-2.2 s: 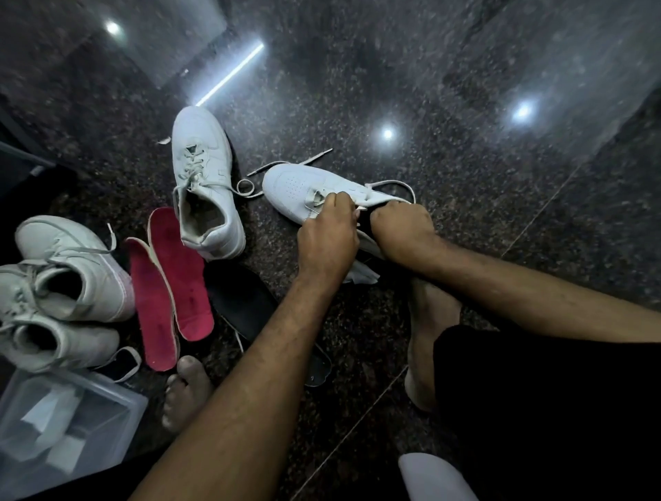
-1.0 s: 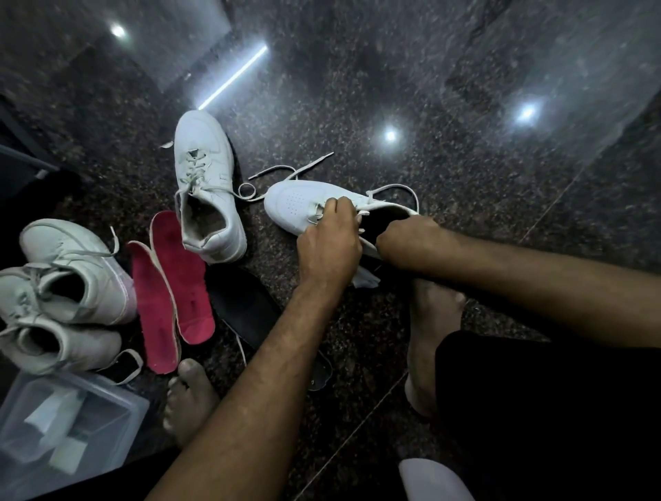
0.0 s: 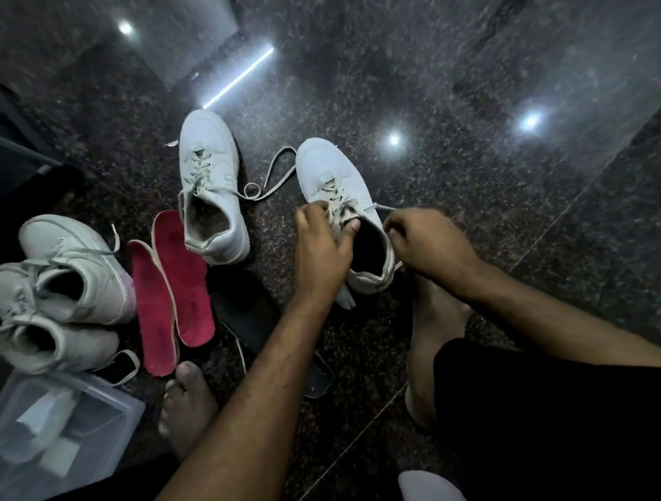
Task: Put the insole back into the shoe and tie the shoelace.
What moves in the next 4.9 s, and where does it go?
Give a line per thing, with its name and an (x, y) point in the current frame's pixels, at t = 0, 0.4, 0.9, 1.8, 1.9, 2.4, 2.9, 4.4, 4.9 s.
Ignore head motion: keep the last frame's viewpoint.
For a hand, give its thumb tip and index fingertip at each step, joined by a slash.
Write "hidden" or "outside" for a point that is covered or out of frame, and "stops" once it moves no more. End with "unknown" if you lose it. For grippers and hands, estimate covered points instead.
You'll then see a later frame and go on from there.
white low-top sneaker: (346, 212) (345, 216) (341, 206) (345, 208) (347, 212) (344, 215) (344, 206) (368, 187) (368, 187)
crumpled white wipe: (345, 295) (345, 295) (345, 295) (345, 295) (345, 295) (345, 295) (345, 295) (345, 295) (305, 296)
left hand: (353, 225)/(329, 213) (351, 226)/(332, 239) (311, 217)/(300, 232) (324, 150)/(340, 142) (346, 146)/(359, 152) (373, 131)/(383, 146) (337, 185)/(323, 175) (311, 270)/(315, 244) (287, 277)/(285, 260)
right hand: (393, 231)/(387, 228) (373, 216)/(373, 211) (396, 205)/(398, 196) (390, 98)/(373, 103) (371, 125)/(356, 130) (352, 70)/(335, 101) (370, 141)/(373, 136) (321, 261)/(308, 251) (321, 272)/(317, 262)

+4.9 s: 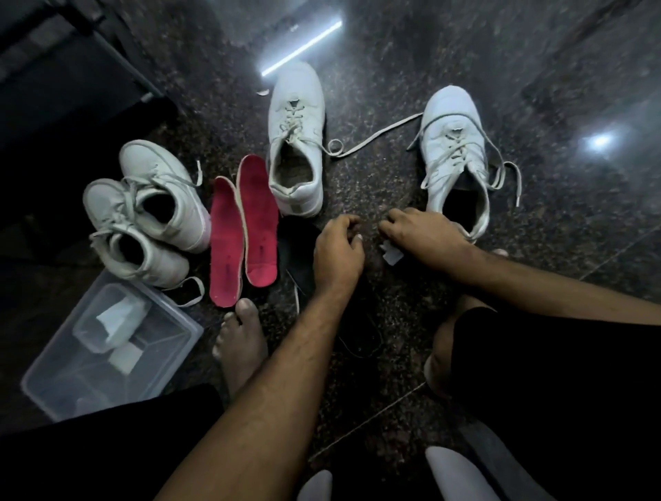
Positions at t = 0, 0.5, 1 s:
black insole: (315, 281) (325, 289) (344, 303)
crumpled white wipe: (391, 251) (390, 236) (390, 236)
left hand: (357, 239)/(357, 223) (321, 288)/(293, 274) (300, 259)/(279, 252)
right hand: (392, 240)/(388, 230) (334, 274)/(334, 252) (349, 271)/(349, 245)

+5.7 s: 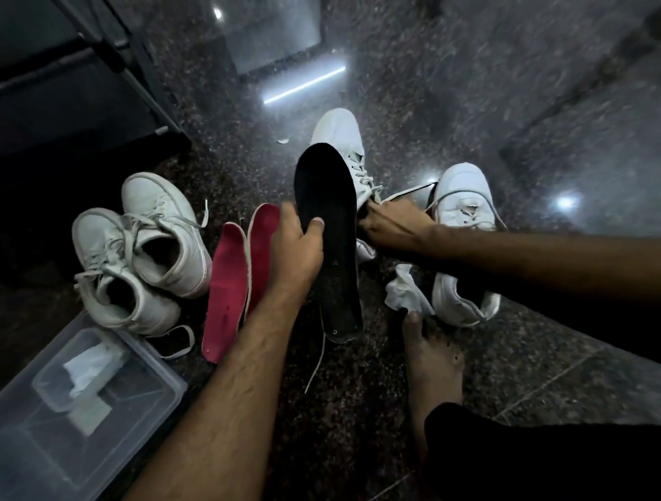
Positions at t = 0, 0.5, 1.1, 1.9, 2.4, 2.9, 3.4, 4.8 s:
white low-top sneaker: (349, 181) (355, 179) (344, 182) (351, 199) (349, 206) (342, 211) (346, 209) (352, 210)
black insole: (333, 243) (341, 242) (322, 243) (330, 258) (361, 317) (385, 304) (404, 308) (401, 310)
left hand: (318, 220)/(308, 212) (326, 216)/(316, 214) (308, 217)/(299, 213) (315, 238)/(309, 228) (373, 277)/(329, 245) (353, 273)/(341, 267) (366, 249)/(325, 219) (351, 235)/(348, 227)
right hand: (358, 220)/(360, 219) (367, 219)/(366, 208) (351, 214)/(353, 208) (366, 213)/(372, 213) (359, 201)/(358, 176) (357, 208)/(360, 182) (373, 204)/(366, 190) (357, 207)/(352, 195)

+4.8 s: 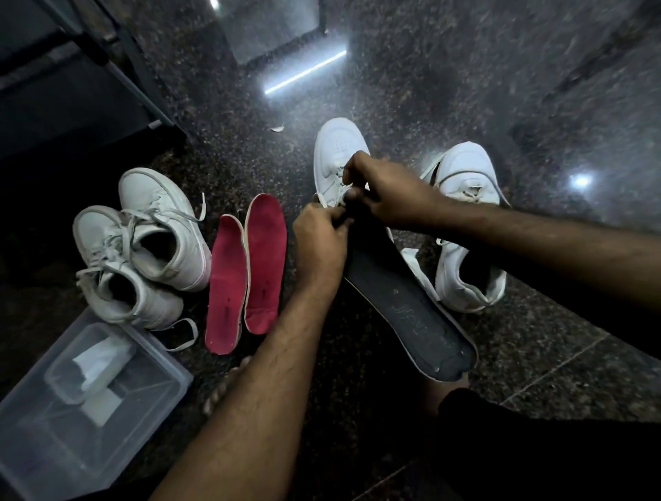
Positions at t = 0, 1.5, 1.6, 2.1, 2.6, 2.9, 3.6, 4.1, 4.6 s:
white low-top sneaker: (349, 196) (359, 211) (358, 212) (366, 217) (350, 234) stops
black insole: (401, 297) (400, 294) (400, 294) (389, 264) (381, 244) (368, 244) (378, 254) (369, 258) (369, 257)
left hand: (349, 222)/(346, 214) (352, 217)/(354, 208) (356, 216)/(355, 210) (361, 215)/(364, 209) (367, 225)/(359, 222) (359, 228)/(349, 223) (361, 225)/(352, 220) stops
right hand: (353, 193)/(348, 181) (362, 203)/(365, 204) (363, 206)/(368, 210) (373, 294)/(375, 277) (372, 267)/(374, 266) (360, 267)/(359, 254) (405, 285)/(383, 277) (373, 271)/(379, 270) (385, 274)/(394, 279)

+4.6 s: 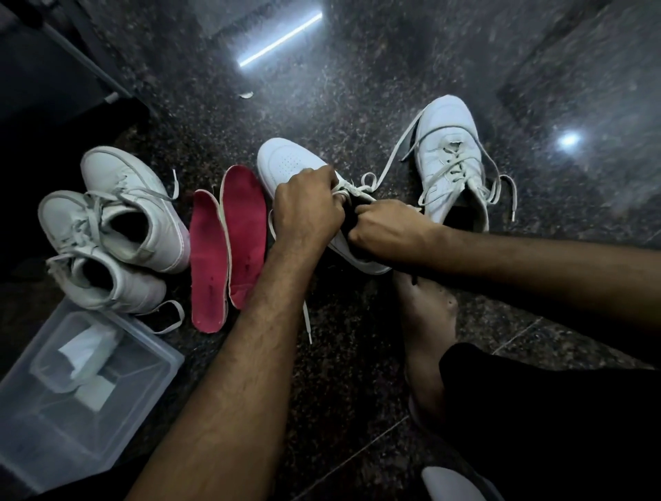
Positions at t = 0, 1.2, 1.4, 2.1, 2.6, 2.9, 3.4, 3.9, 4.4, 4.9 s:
black insole: (350, 222) (356, 213) (355, 213) (355, 204) (352, 209) (358, 212) (356, 220) (355, 219) (357, 213) (358, 211)
left hand: (340, 188)/(332, 185) (346, 202)/(332, 187) (348, 200)/(338, 194) (329, 192)/(330, 187) (330, 181)/(323, 182) (343, 182)/(332, 186) (333, 187)/(327, 189) stops
right hand: (367, 238)/(376, 243) (375, 243)/(370, 232) (355, 227)/(349, 221) (359, 222)/(355, 213) (374, 221)/(369, 209) (371, 218)/(374, 204) (360, 200)/(364, 205) (363, 210)/(362, 205) (374, 233)/(373, 235) (370, 231)/(373, 236)

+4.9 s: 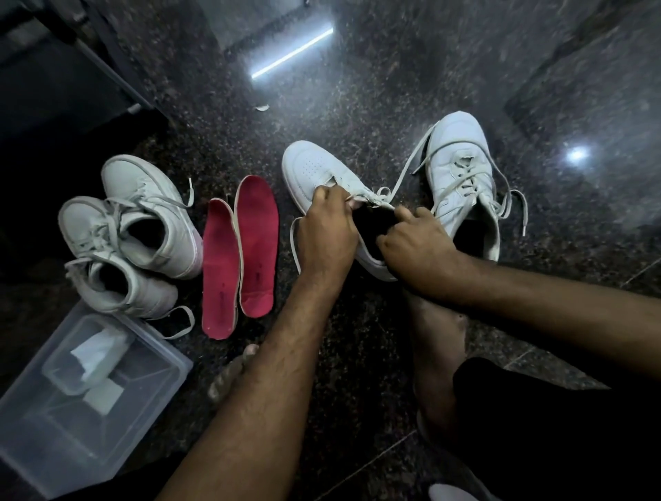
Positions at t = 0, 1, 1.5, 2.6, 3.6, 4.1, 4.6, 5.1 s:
white low-top sneaker: (345, 209) (359, 200) (358, 201) (364, 194) (354, 194) (355, 195) (369, 192) (370, 193)
left hand: (346, 199)/(342, 198) (351, 189)/(353, 189) (364, 223)/(346, 202) (320, 184)/(327, 192) (332, 188)/(314, 196) (335, 174)/(351, 184) (356, 178)/(373, 189) (359, 205)/(352, 205)
right hand: (382, 243)/(384, 247) (373, 204)/(381, 178) (384, 208)/(389, 209) (387, 209)/(388, 177) (381, 197)/(400, 222) (378, 165)/(374, 176) (386, 181)/(392, 197) (419, 241)/(415, 233)

